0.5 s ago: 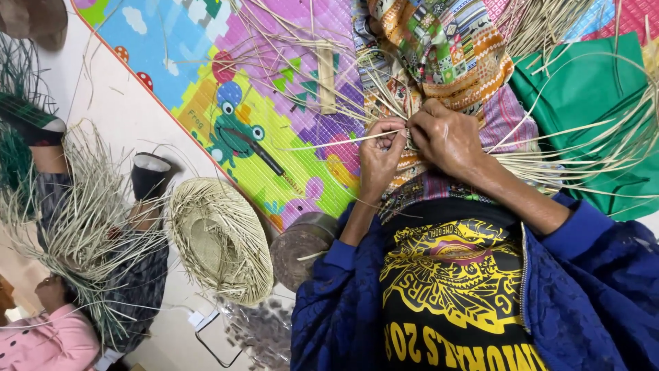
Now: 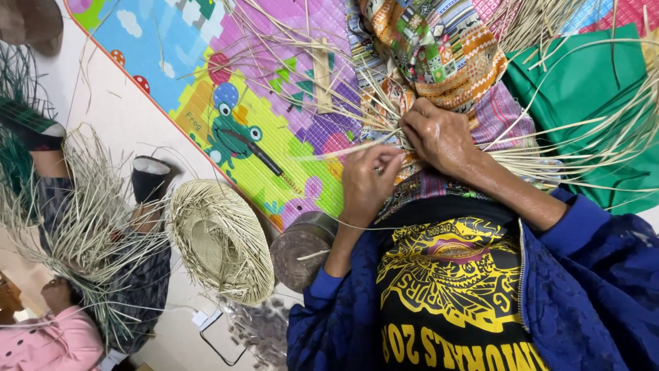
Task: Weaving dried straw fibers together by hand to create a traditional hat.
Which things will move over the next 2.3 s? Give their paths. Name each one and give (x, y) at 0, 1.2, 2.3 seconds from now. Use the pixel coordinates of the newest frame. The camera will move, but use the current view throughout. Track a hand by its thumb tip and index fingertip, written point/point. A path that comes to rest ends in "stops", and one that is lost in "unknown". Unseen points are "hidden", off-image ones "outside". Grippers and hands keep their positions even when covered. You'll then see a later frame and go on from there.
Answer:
bundle of pale straw fibers with woven center: (404, 130) (403, 131) (388, 138)
left hand: (402, 154)/(399, 148) (393, 134)/(389, 136) (382, 153)/(385, 152)
right hand: (407, 126)/(408, 123) (415, 144)/(416, 140) (391, 144)/(393, 137)

